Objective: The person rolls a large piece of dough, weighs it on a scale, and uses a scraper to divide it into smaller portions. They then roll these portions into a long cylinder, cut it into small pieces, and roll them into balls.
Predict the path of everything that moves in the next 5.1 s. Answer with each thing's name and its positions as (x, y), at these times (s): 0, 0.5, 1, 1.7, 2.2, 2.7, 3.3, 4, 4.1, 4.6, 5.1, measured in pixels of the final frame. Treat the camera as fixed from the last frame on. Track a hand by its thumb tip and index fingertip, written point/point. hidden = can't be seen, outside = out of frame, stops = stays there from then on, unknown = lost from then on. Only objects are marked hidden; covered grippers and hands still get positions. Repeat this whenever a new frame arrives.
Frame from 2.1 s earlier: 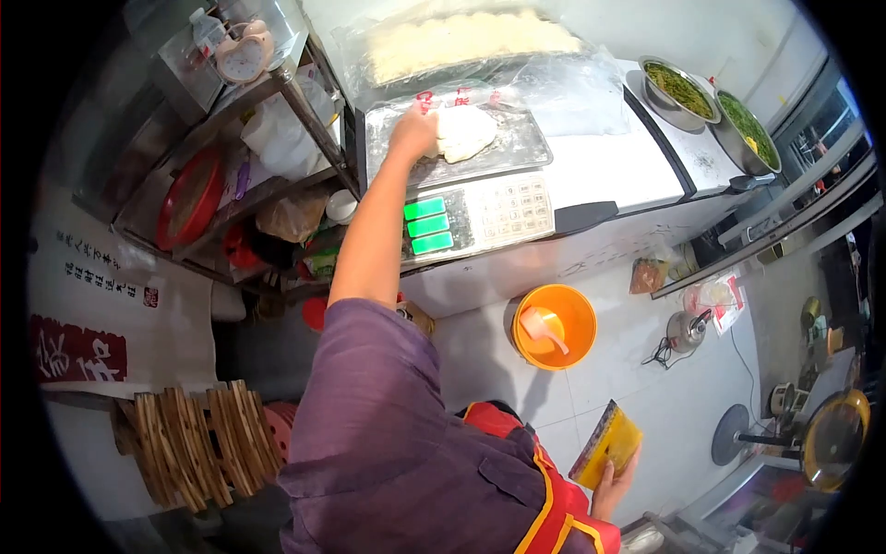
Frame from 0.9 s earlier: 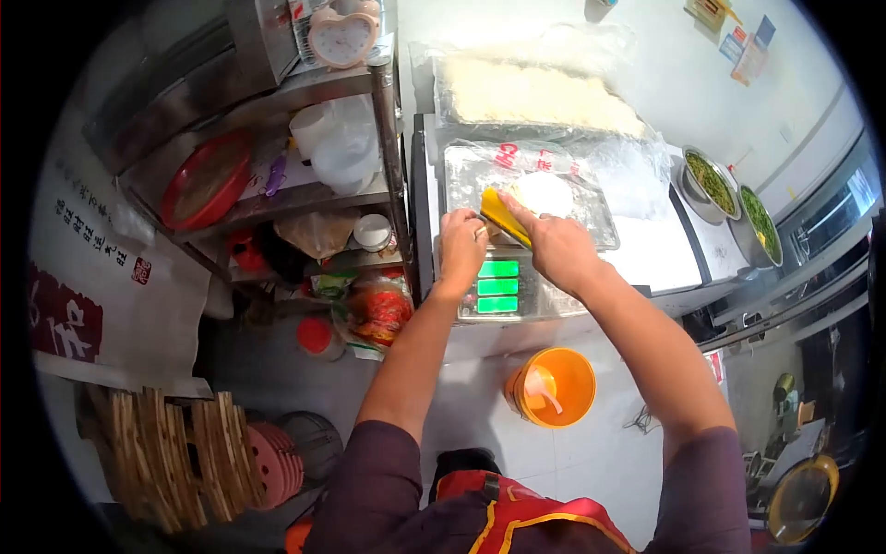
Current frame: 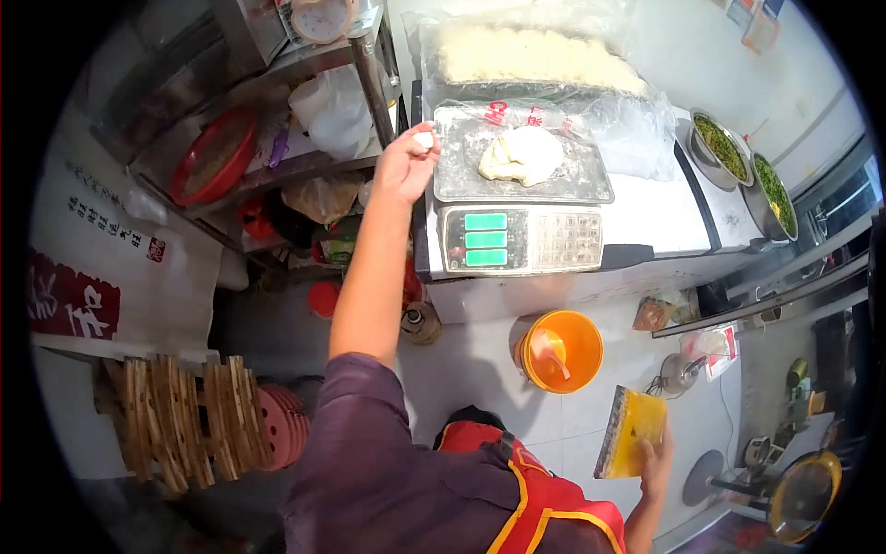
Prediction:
yellow dough scraper: (631, 434) (632, 446) (609, 457) (596, 454) (519, 427) (495, 541) outside outside outside outside outside
rounded dough portion: (523, 155) (529, 153) (482, 118) (637, 387) (598, 478) outside outside stops
small dough scrap: (422, 140) hidden hidden hidden hidden hidden outside hidden hidden hidden hidden
left hand: (424, 136)/(428, 125) (546, 184)/(515, 127) (468, 127)/(477, 125) (652, 370)/(643, 379) (616, 499)/(604, 502) outside outside outside outside outside outside
right hand: (644, 445)/(663, 410) (643, 462)/(666, 432) (633, 466)/(658, 449) (607, 461)/(625, 477) (516, 448)/(504, 474) (495, 543)/outside outside outside outside outside outside

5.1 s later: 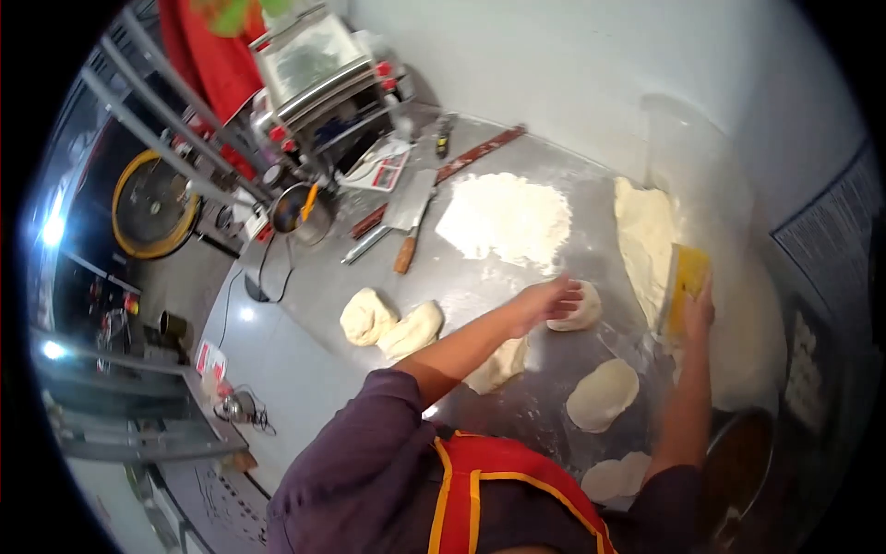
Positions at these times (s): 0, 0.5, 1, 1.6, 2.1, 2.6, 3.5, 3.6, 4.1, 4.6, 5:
yellow dough scraper: (684, 291) (542, 276) (389, 192) stops
rounded dough portion: (580, 307) (580, 307) (580, 307) (562, 288) (598, 225) (583, 178) stops
squarish dough portion: (498, 366) (498, 366) (498, 366) (508, 361) (526, 190) (538, 159) stops
elongated dough portion: (411, 330) (411, 330) (411, 330) (411, 330) (411, 330) (411, 330) (427, 327) (426, 325) (482, 327) (497, 315) (491, 317)
left hand: (563, 276)/(577, 288) (498, 303)/(516, 305) (378, 203)/(385, 207) (490, 378)/(519, 352) (531, 180)/(532, 169) (522, 177)/(522, 157) (421, 353)/(428, 308) (423, 339)/(426, 300) (477, 328)/(488, 298) (498, 294)/(498, 279) (488, 295)/(489, 294)
right hand: (691, 294)/(710, 266) (548, 285)/(554, 272) (522, 366)/(552, 358) (555, 308)/(573, 272) (600, 218)/(610, 213) (581, 202)/(594, 188) (527, 304)/(541, 286) (504, 296)/(516, 279) (497, 312)/(500, 301) (509, 290)/(518, 291) (504, 305)/(508, 303)

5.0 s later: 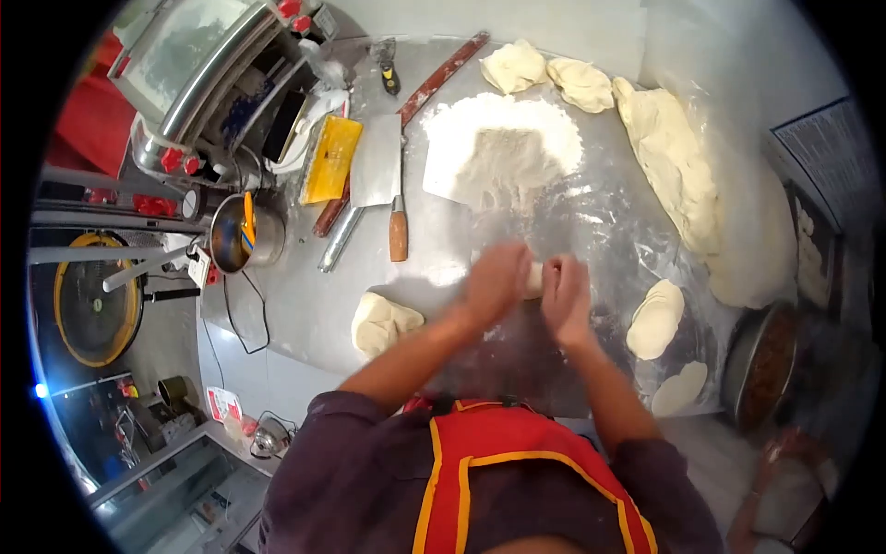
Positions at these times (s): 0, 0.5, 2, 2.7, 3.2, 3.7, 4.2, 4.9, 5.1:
elongated dough portion: (533, 278) (536, 241) (514, 306) (523, 322) (503, 334) (515, 306) (521, 288) (512, 300) (515, 273)
round folded dough portion: (383, 325) (383, 325) (357, 289) (628, 180) stops
left hand: (529, 260)/(526, 255) (536, 225)/(532, 215) (340, 292)/(347, 276) (590, 229)/(581, 193) (502, 349)/(510, 320) (518, 297)/(523, 274) (522, 257)/(521, 227) (505, 280)/(503, 250) (510, 238)/(505, 209)
right hand: (549, 265)/(550, 258) (551, 220)/(555, 214) (512, 334)/(513, 317) (552, 329)/(553, 316) (496, 356)/(513, 324) (521, 313)/(526, 291) (527, 266)/(537, 241) (506, 281)/(519, 251) (519, 237)/(534, 212)

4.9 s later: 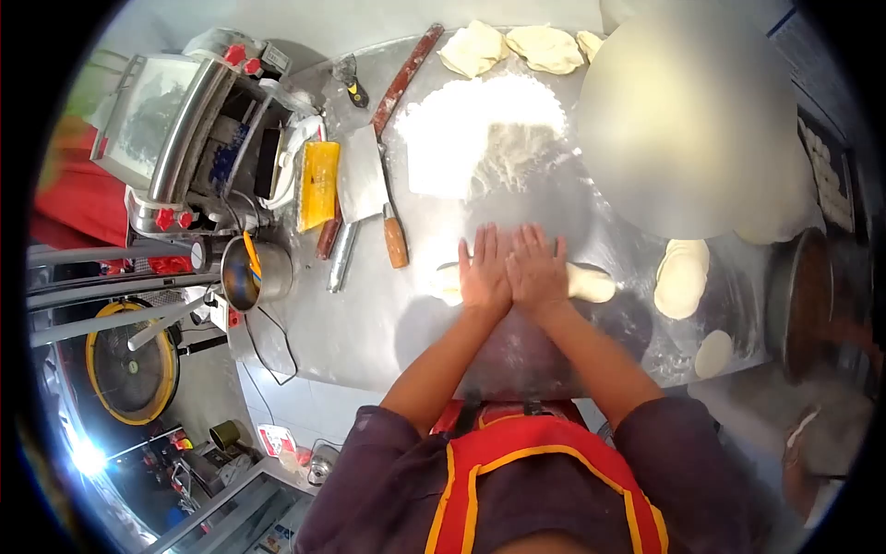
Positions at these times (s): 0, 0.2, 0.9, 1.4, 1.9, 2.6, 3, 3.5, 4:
elongated dough portion: (523, 283) (519, 255) (519, 270) (512, 305) (516, 290) (527, 300) (536, 267) (546, 276) (532, 311)
cleaver with wooden handle: (367, 187) (367, 187) (342, 155) stops
left hand: (509, 263)/(502, 232) (505, 219)/(493, 190) (369, 219)/(354, 195) (477, 307)/(471, 281) (491, 298)/(487, 267) (515, 313)/(522, 284) (534, 230)/(526, 199) (535, 262)/(528, 226) (486, 315)/(483, 281)
right hand: (510, 264)/(517, 230) (513, 216)/(523, 186) (504, 239)/(511, 233) (485, 316)/(485, 288) (501, 303)/(512, 270) (517, 323)/(531, 289) (541, 242)/(560, 214) (579, 274)/(591, 244) (579, 345)/(594, 309)

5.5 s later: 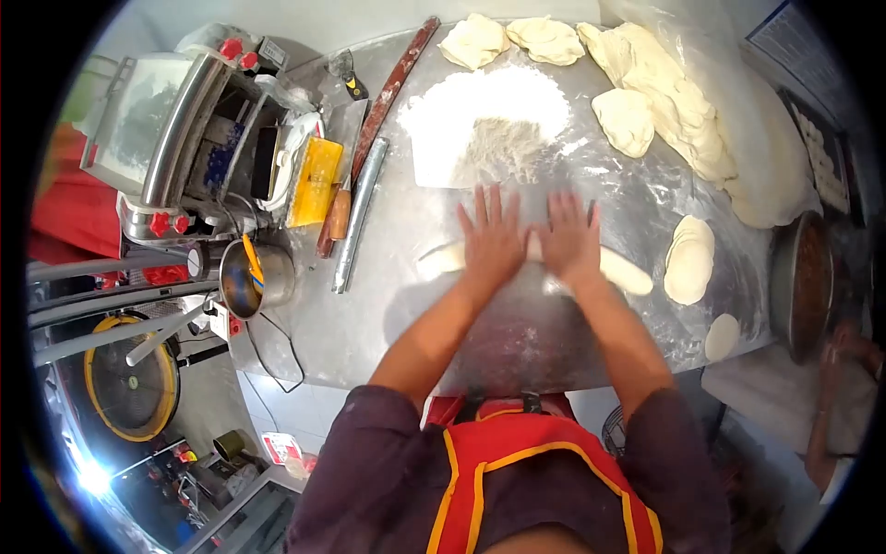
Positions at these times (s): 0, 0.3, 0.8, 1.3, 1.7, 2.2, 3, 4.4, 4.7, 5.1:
elongated dough portion: (534, 248) (533, 288) (525, 242) (524, 251) (525, 298) (534, 295) (538, 297) (507, 282) (512, 213) (497, 273)
left hand: (526, 233)/(516, 197) (510, 299)/(507, 260) (498, 212)/(483, 180) (493, 224)/(477, 192) (507, 263)/(491, 225) (562, 298)/(569, 264) (566, 271)/(562, 232) (495, 313)/(490, 271) (496, 193)/(481, 155) (457, 300)/(451, 266)
right hand: (542, 231)/(555, 198) (556, 300)/(558, 263) (516, 210)/(526, 180) (495, 230)/(507, 197) (509, 335)/(521, 295) (586, 301)/(616, 271) (625, 281)/(636, 259) (549, 314)/(563, 276) (561, 194)/(580, 164) (544, 298)/(548, 263)

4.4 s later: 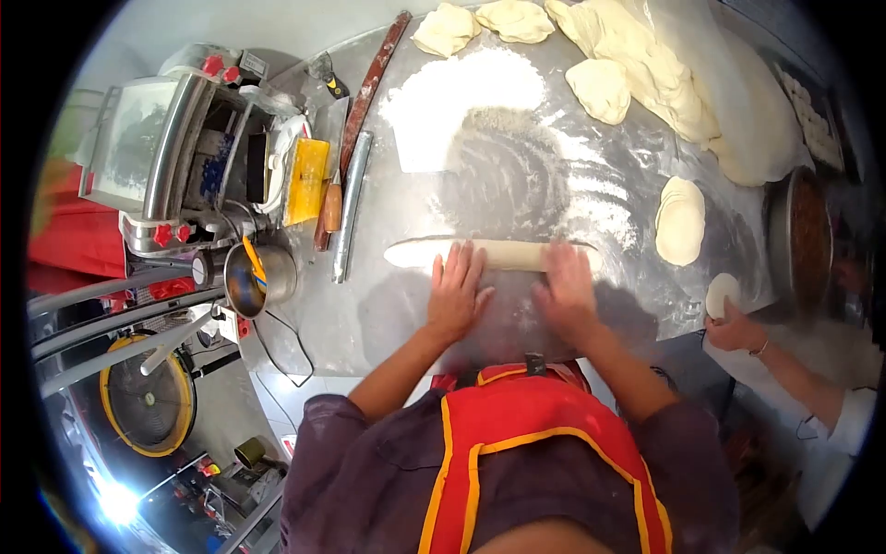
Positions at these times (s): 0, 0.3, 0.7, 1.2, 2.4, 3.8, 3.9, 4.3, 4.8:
elongated dough portion: (496, 255) (495, 188) (485, 246) (486, 246) (507, 242) (514, 234) (512, 236) (504, 238) (503, 238)
left hand: (488, 286)/(479, 246) (478, 170)/(459, 136) (450, 277)/(440, 244) (438, 263)/(420, 232) (580, 245)/(579, 210) (589, 236)/(577, 215) (588, 243)/(575, 218) (592, 247)/(591, 216) (584, 240)/(579, 228)
right hand: (541, 283)/(550, 244) (541, 165)/(557, 135) (534, 267)/(533, 232) (506, 263)/(498, 232) (623, 221)/(635, 202) (600, 225)/(598, 205) (593, 226)/(590, 209) (586, 234)/(589, 218) (589, 236)/(590, 225)

